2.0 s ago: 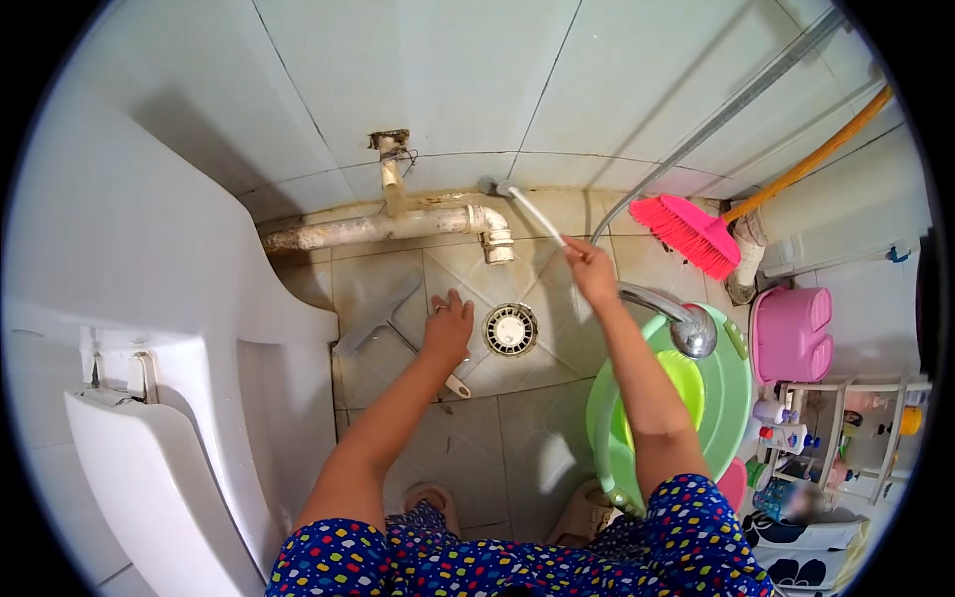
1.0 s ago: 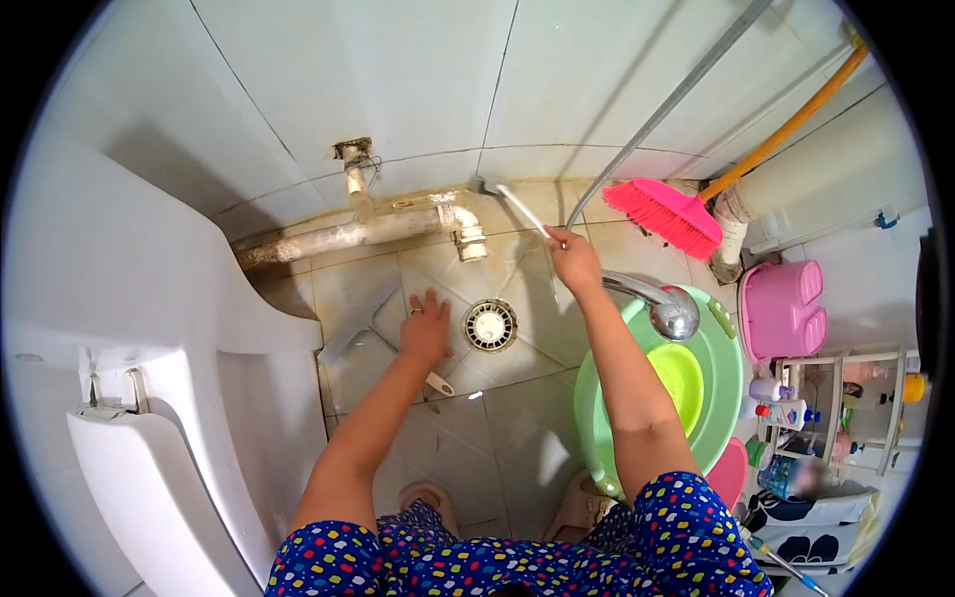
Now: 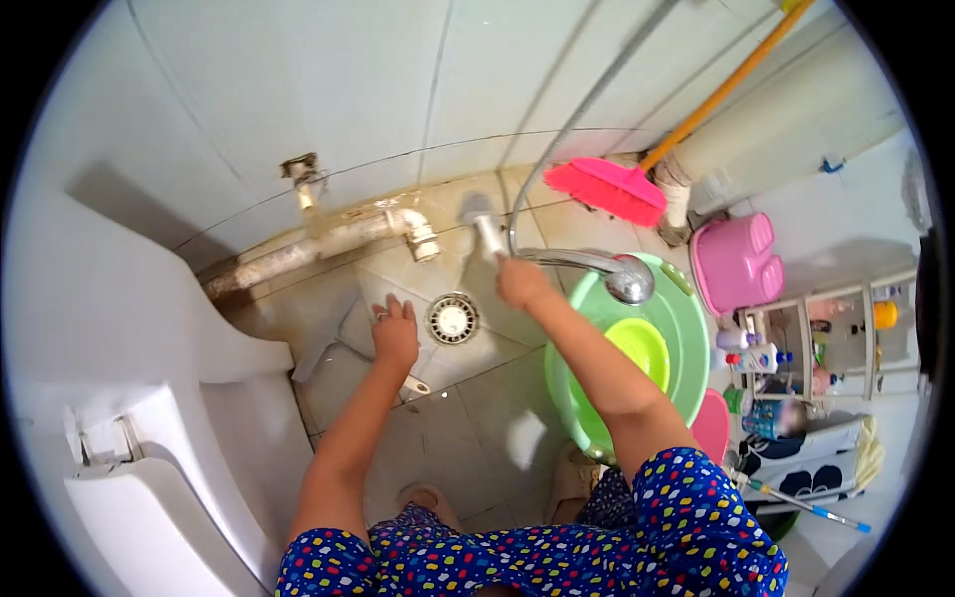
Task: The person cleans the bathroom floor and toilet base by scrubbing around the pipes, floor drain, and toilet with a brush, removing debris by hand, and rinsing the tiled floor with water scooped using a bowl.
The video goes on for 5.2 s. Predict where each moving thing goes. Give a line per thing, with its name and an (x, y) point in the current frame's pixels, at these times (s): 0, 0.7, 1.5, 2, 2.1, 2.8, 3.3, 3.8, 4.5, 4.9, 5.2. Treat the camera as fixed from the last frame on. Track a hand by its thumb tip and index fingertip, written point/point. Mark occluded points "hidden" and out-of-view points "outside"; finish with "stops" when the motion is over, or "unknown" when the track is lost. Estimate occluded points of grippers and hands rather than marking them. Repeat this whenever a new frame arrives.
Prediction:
white-handled brush with grey head: (491, 237) (472, 304) (457, 282) (430, 235) (453, 249) (430, 235) (436, 269) (432, 273) (429, 270) stops
small lime-green bowl: (633, 361) (622, 366) (640, 364) (674, 371) (658, 330) (646, 264) (659, 379) (627, 371) stops
pink broom with wooden handle: (640, 170) (640, 170) (640, 170) (640, 170) (640, 170) (640, 170) (640, 170) (640, 170) (676, 187) (650, 201) (613, 228)
left hand: (421, 343)/(409, 304) (471, 328)/(463, 285) (448, 308)/(449, 281) (437, 263)/(434, 248) (451, 269)/(449, 259) (430, 265)/(427, 251) (422, 320)/(425, 277) (432, 344)/(425, 278) (422, 332)/(426, 273) (421, 328)/(421, 273) (424, 336)/(421, 276)
right hand: (503, 276)/(503, 258) (645, 377)/(663, 360) (669, 383)/(667, 373) (713, 402)/(704, 383) (710, 355)/(698, 333) (709, 295)/(691, 284) (692, 400)/(682, 400) (707, 206)/(717, 196) (767, 124)/(769, 147) (697, 135)/(701, 149) (715, 128)/(722, 152)

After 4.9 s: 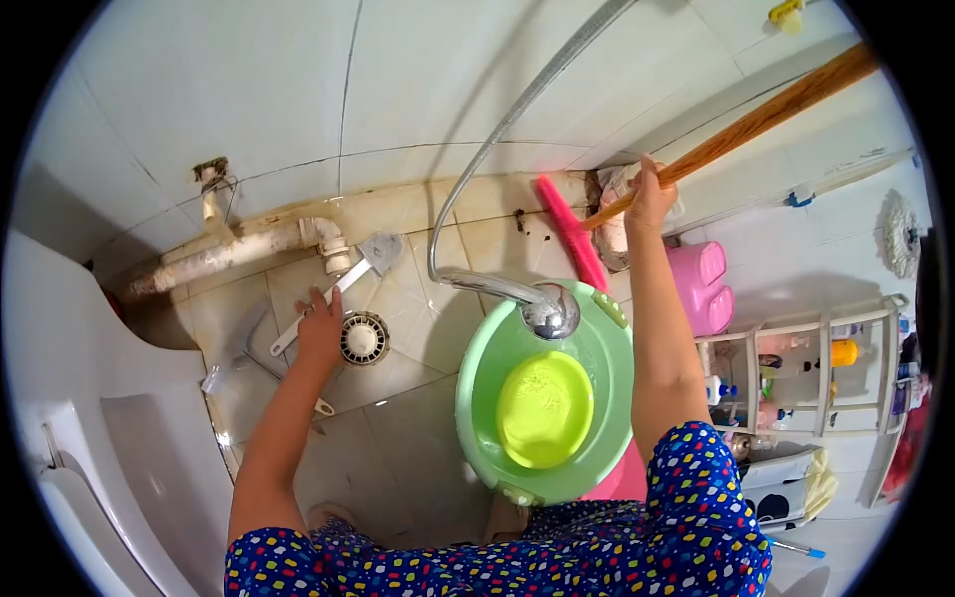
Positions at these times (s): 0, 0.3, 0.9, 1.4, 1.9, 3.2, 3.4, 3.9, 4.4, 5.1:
white-handled brush with grey head: (337, 287) (337, 291) (337, 290) (339, 286) (358, 285) (410, 396) (409, 430) (389, 426) (382, 412) (364, 393)
pink broom with wooden handle: (586, 225) (532, 256) (546, 272) (576, 208) (579, 200) stops
left hand: (329, 345)/(331, 288) (333, 354)/(332, 291) (334, 359)/(335, 290) (334, 353)/(337, 288) (339, 328)/(345, 291) (350, 331)/(352, 315) (332, 323)/(332, 308) (317, 336)/(316, 321) (289, 377)/(290, 366) (286, 360)/(286, 351)
right hand: (646, 157)/(649, 172) (664, 149)/(670, 178) (681, 197)/(686, 223) (657, 127)/(667, 145) (441, 362)/(424, 341) (402, 439)/(412, 408) (412, 485)/(417, 451) (410, 470)/(404, 438) (402, 448)/(395, 421) (386, 437)/(383, 408)

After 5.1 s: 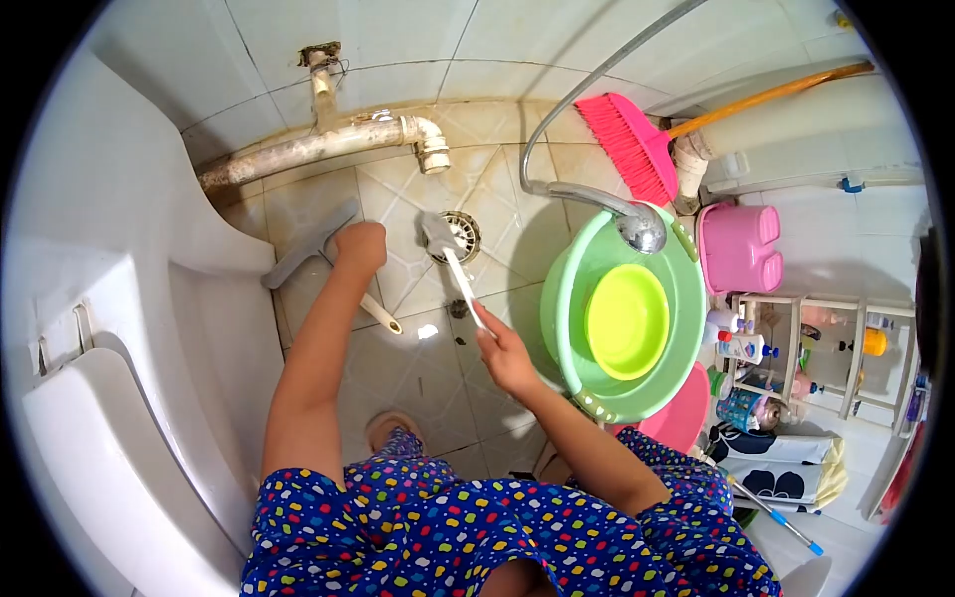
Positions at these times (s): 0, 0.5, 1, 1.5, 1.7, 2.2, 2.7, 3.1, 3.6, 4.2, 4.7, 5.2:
white-handled brush with grey head: (463, 284) (453, 280) (462, 276) (479, 266) (491, 267) (524, 244) (528, 197) (493, 196) (511, 149) (528, 301) (507, 302) (509, 303)
left hand: (372, 252)/(372, 244) (382, 246)/(375, 238) (385, 240)/(381, 234) (395, 234)/(390, 228) (394, 235)/(390, 228) (393, 236)/(388, 229) (424, 188)/(414, 175) (449, 158)/(440, 158) (441, 164)/(438, 157) (425, 188)/(418, 175) (399, 218)/(394, 202) (400, 234)/(400, 216)
right hand: (481, 330)/(479, 301) (474, 325)/(473, 297) (473, 311)/(472, 289) (488, 297)/(483, 270) (503, 297)/(502, 275) (559, 263)/(538, 244) (558, 228)/(541, 206) (530, 226)/(515, 210) (538, 186)/(526, 167) (568, 322)/(552, 306) (539, 318)/(522, 299) (542, 327)/(524, 300)

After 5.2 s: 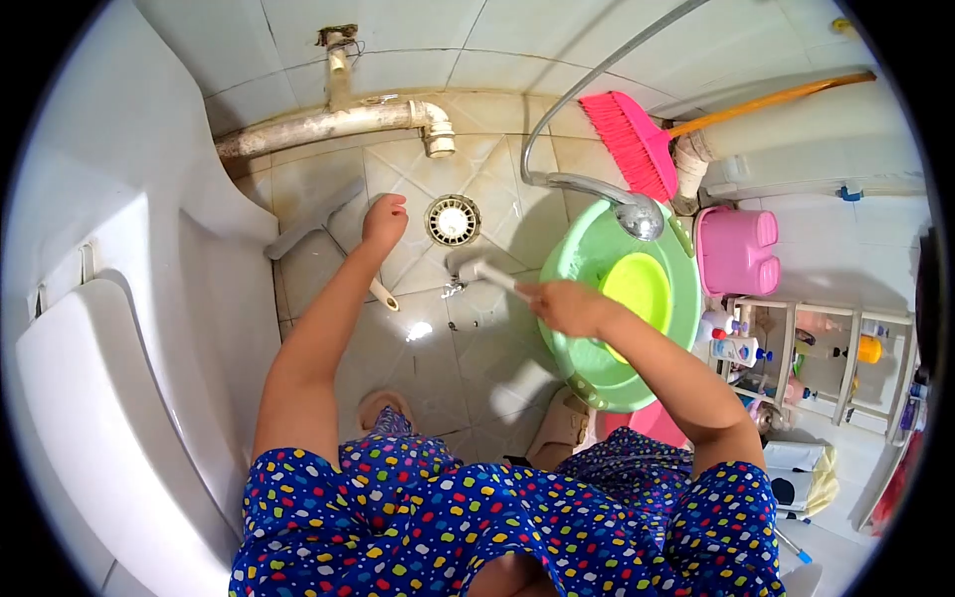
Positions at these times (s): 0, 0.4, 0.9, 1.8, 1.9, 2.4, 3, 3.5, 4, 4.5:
white-handled brush with grey head: (506, 281) (497, 287) (497, 313) (544, 315) (545, 315) (553, 315) (567, 304) (620, 255) (496, 269) (490, 268)
left hand: (402, 213)/(403, 197) (407, 239)/(423, 225) (401, 237)/(417, 227) (465, 263)/(458, 256) (461, 262)/(455, 258) (451, 255)/(450, 248) (439, 248)/(437, 248) (415, 258)/(417, 255) (465, 338)/(465, 329) (485, 356)/(489, 347)
right hand: (538, 305)/(521, 279) (526, 315)/(512, 292) (524, 337)/(510, 312) (579, 330)/(553, 319) (582, 333)/(556, 321) (588, 333)/(564, 318) (611, 327)/(584, 313) (650, 281)/(629, 260) (522, 286)/(510, 268) (513, 282)/(500, 266)

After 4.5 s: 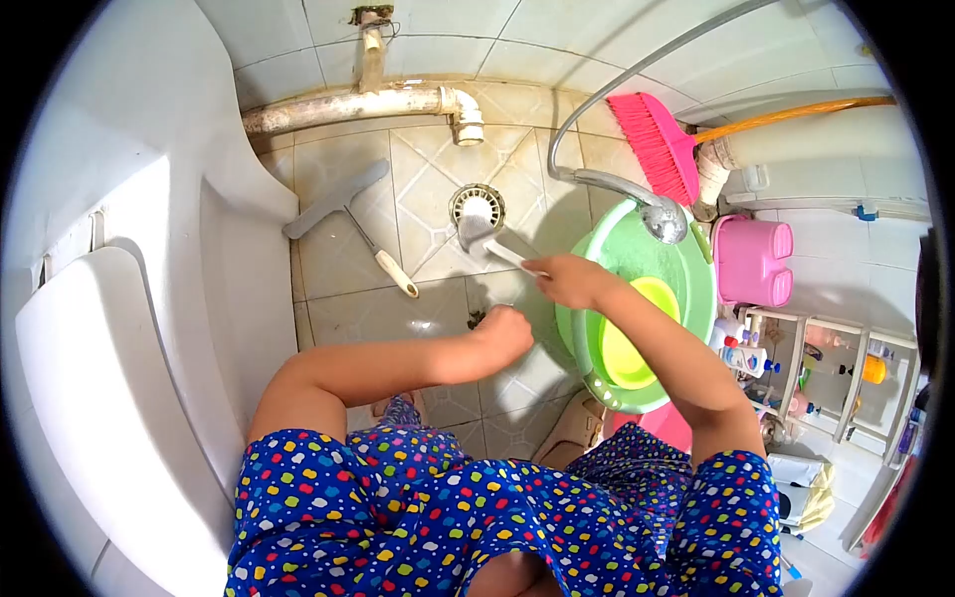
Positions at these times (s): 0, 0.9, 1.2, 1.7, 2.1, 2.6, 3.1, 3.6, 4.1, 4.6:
white-handled brush with grey head: (516, 260) (495, 254) (497, 240) (490, 265) (574, 282) (585, 285) (589, 286) (591, 284) (616, 280) (622, 276)
left hand: (504, 349)/(509, 340) (502, 361)/(502, 360) (514, 347)/(513, 342) (442, 198)/(435, 195) (435, 210)/(438, 201) (499, 232)/(494, 226) (507, 228)/(504, 219) (489, 215)/(485, 212) (473, 216)/(469, 211) (485, 238)/(478, 238)
right hand: (539, 275)/(526, 258) (520, 287)/(507, 262) (514, 280)/(505, 251) (511, 293)/(500, 264) (613, 311)/(585, 288) (637, 314)/(604, 296) (639, 315)/(607, 295) (644, 314)/(612, 293) (664, 308)/(633, 289) (676, 305)/(644, 283)

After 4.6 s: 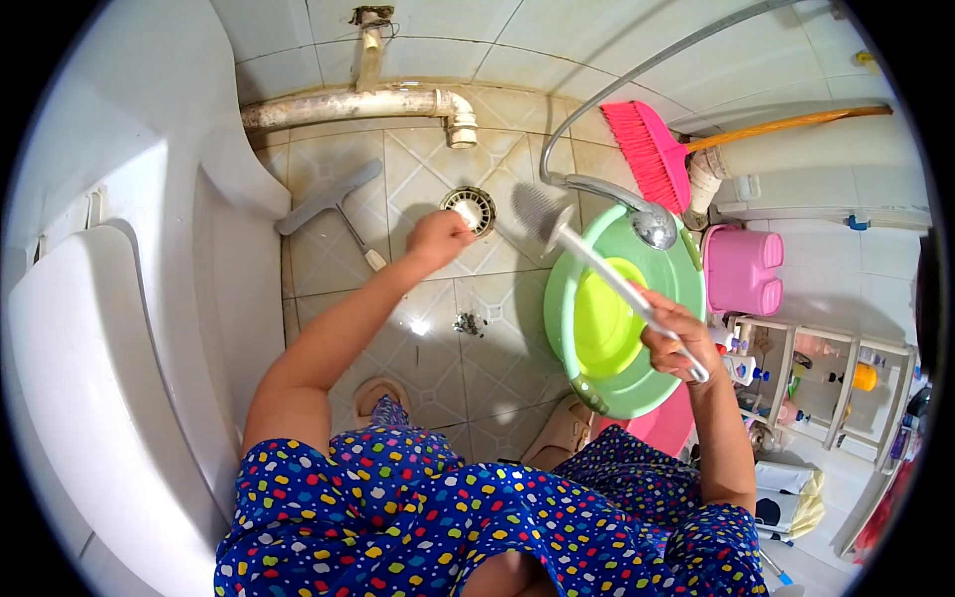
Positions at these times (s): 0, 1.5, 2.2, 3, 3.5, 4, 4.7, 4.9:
white-handled brush with grey head: (610, 278) (559, 260) (533, 219) (474, 235) (391, 390) (316, 306) (445, 379) (520, 330)
small wooden stool: hidden outside (343, 569) hidden hidden hidden hidden hidden
left hand: (475, 240)/(468, 239) (344, 492)/(336, 497) (327, 574)/(317, 573) (376, 527)/(362, 514) (335, 485)/(320, 458) (350, 333)/(354, 335) (474, 410)/(462, 388) (448, 385)/(432, 355)
right hand: (664, 307)/(632, 286) (596, 294)/(578, 268) (563, 257)/(546, 224) (496, 269)/(490, 239) (421, 429)/(412, 390) (335, 374)/(342, 361) (472, 429)/(469, 408) (523, 380)/(526, 355)

